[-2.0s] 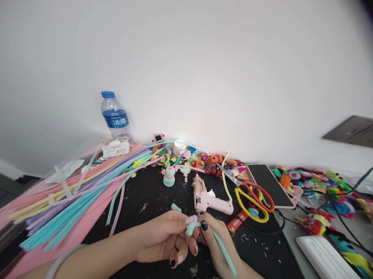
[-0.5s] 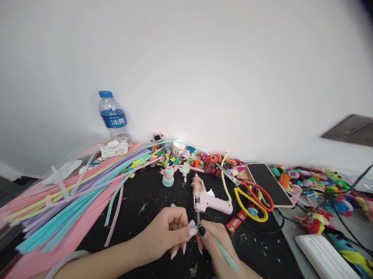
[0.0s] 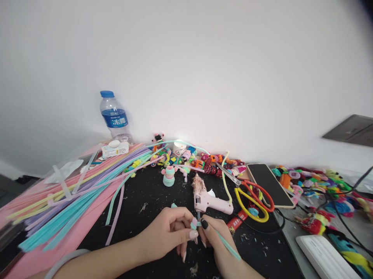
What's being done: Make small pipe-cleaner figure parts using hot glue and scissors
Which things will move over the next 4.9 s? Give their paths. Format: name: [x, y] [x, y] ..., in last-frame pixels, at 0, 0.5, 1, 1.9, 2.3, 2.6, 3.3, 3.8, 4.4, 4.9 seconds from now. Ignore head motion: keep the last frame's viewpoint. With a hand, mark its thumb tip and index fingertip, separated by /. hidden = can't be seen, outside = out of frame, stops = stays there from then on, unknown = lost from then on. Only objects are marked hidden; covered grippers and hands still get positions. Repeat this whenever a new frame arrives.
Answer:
mint pipe cleaner coiled on a lilac piece: [195, 224] [194, 225] [194, 227] [194, 229] [194, 229] [195, 232] [191, 228] [192, 231] [194, 230] [195, 224]
left hand: [199, 233]/[196, 233] [199, 229]/[191, 229] [199, 232]/[191, 232] [196, 220]/[196, 241] [198, 234]/[189, 234] [196, 238]/[186, 240] [193, 216]/[197, 245] [196, 226]/[189, 240] [197, 234]/[189, 242] [197, 226]/[191, 228]
right hand: [202, 219]/[209, 246] [201, 223]/[205, 249] [201, 226]/[206, 252] [202, 226]/[198, 251] [202, 226]/[205, 245] [200, 229]/[203, 249] [202, 227]/[199, 245] [199, 230]/[201, 249] [202, 228]/[204, 252] [201, 219]/[205, 244]

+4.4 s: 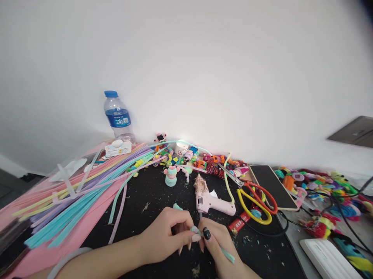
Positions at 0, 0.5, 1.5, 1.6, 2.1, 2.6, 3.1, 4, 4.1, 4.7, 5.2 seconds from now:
mint pipe cleaner coiled on a lilac piece: [196, 231] [197, 225] [198, 217] [197, 217] [197, 227] [197, 217] [196, 227] [198, 227] stops
left hand: [200, 235]/[191, 242] [199, 227]/[193, 229] [196, 216]/[198, 218] [197, 216]/[197, 219] [194, 225]/[200, 233] [199, 225]/[199, 216] [193, 228]/[195, 236] [198, 219]/[194, 234] [197, 218]/[193, 235] [198, 219]/[196, 234] [200, 225]/[195, 241]
right hand: [204, 229]/[206, 253] [204, 220]/[207, 245] [206, 218]/[203, 235] [204, 222]/[201, 238] [198, 237]/[193, 248] [206, 219]/[211, 238] [199, 221]/[208, 233] [201, 218]/[205, 231] [200, 219]/[203, 232] [199, 218]/[202, 235] [199, 220]/[203, 236]

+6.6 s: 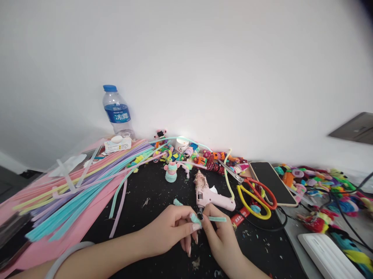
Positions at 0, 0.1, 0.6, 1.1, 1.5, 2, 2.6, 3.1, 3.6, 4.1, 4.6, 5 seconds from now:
mint pipe cleaner coiled on a lilac piece: [196, 220] [196, 221] [193, 224] [194, 212] [191, 199] [188, 194] [185, 189] [185, 190] [185, 190] [185, 191] [185, 189] [188, 193]
pink hot glue gun: [206, 196] [206, 196] [206, 196] [206, 196] [205, 196] [212, 193] [217, 194] [217, 194] [217, 194] [217, 194] [212, 193] [203, 199]
left hand: [202, 224]/[197, 234] [202, 226]/[197, 237] [195, 231]/[192, 237] [195, 215]/[197, 220] [187, 199]/[195, 197] [186, 192]/[188, 198] [183, 187]/[185, 195] [184, 188]/[185, 197] [183, 188]/[185, 198] [183, 189]/[185, 197] [182, 188]/[185, 195] [185, 192]/[188, 199]
right hand: [202, 214]/[205, 230] [201, 215]/[204, 231] [202, 224]/[203, 236] [203, 224]/[195, 221] [216, 210]/[208, 193] [216, 199]/[212, 187] [213, 202]/[213, 197] [213, 202]/[214, 199] [214, 201]/[212, 195] [214, 201]/[212, 196] [214, 201]/[210, 190] [210, 211]/[205, 191]

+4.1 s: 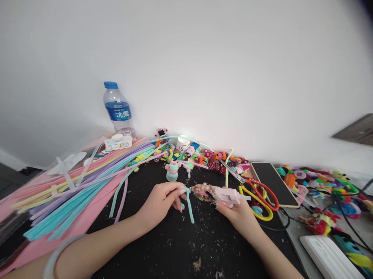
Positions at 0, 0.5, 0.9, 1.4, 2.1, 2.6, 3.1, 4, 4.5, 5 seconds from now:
mint pipe cleaner coiled on a lilac piece: [187, 191] [187, 190] [190, 194] [196, 210] [199, 216] [199, 223] [200, 218] [197, 211] [196, 211] [197, 214]
pink hot glue gun: [219, 195] [214, 193] [205, 200] stops
left hand: [185, 189]/[187, 198] [184, 188]/[186, 196] [187, 192]/[189, 200] [193, 209]/[198, 217] [191, 212]/[198, 221] [192, 218]/[198, 230] [197, 213]/[195, 229] [193, 212]/[190, 222] stops
right hand: [216, 201]/[214, 197] [216, 201]/[211, 191] [212, 212]/[207, 192] [210, 221]/[204, 221] [211, 216]/[212, 223] [208, 217]/[209, 228] [215, 217]/[208, 217] [208, 221]/[202, 217] [208, 221]/[200, 220] [208, 218]/[202, 215]

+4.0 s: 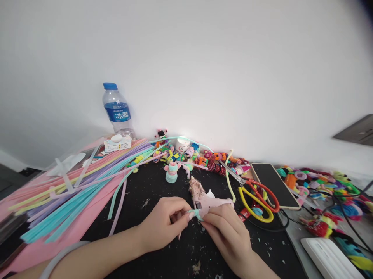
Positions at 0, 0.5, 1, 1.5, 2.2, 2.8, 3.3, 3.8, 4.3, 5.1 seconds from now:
mint pipe cleaner coiled on a lilac piece: [196, 213] [195, 213] [196, 216] [196, 224] [198, 226] [196, 219] [194, 217] [194, 217] [193, 217] [193, 213]
left hand: [192, 214]/[189, 224] [191, 214]/[188, 224] [191, 216]/[190, 226] [193, 227]/[189, 236] [194, 227]/[191, 236] [192, 212]/[194, 225] [197, 222]/[194, 224] [196, 222]/[194, 226] [193, 221]/[192, 231] [190, 216]/[192, 222]
right hand: [207, 223]/[201, 219] [207, 223]/[199, 222] [207, 220]/[201, 217] [205, 222]/[200, 225] [204, 220]/[201, 225] [206, 217]/[200, 223] [206, 219]/[202, 226] [206, 220]/[203, 229] [204, 220]/[197, 223] [204, 221]/[196, 219]

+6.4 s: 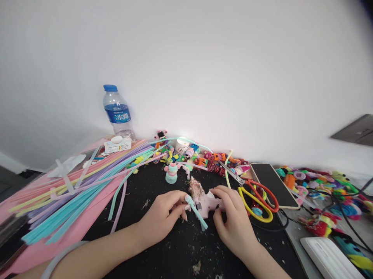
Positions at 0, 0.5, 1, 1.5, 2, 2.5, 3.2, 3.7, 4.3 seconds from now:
mint pipe cleaner coiled on a lilac piece: [191, 203] [186, 193] [186, 193] [186, 192] [186, 193] [186, 193] [190, 201] [194, 209] [194, 211]
pink hot glue gun: [205, 201] [211, 201] [220, 205] [220, 205] [220, 205] [220, 203] [202, 202] stops
left hand: [186, 203]/[190, 208] [182, 194]/[185, 197] [182, 193]/[185, 197] [182, 194]/[185, 197] [182, 194]/[185, 198] [183, 194]/[185, 200] [186, 202]/[189, 208] [188, 209]/[194, 215] [192, 212]/[193, 221]
right hand: [221, 209]/[211, 193] [215, 205]/[210, 198] [215, 211]/[220, 215] [213, 210]/[223, 216] [213, 209]/[224, 216] [214, 208]/[222, 214] [209, 222]/[202, 201] [202, 226]/[199, 219] [209, 216]/[201, 220]

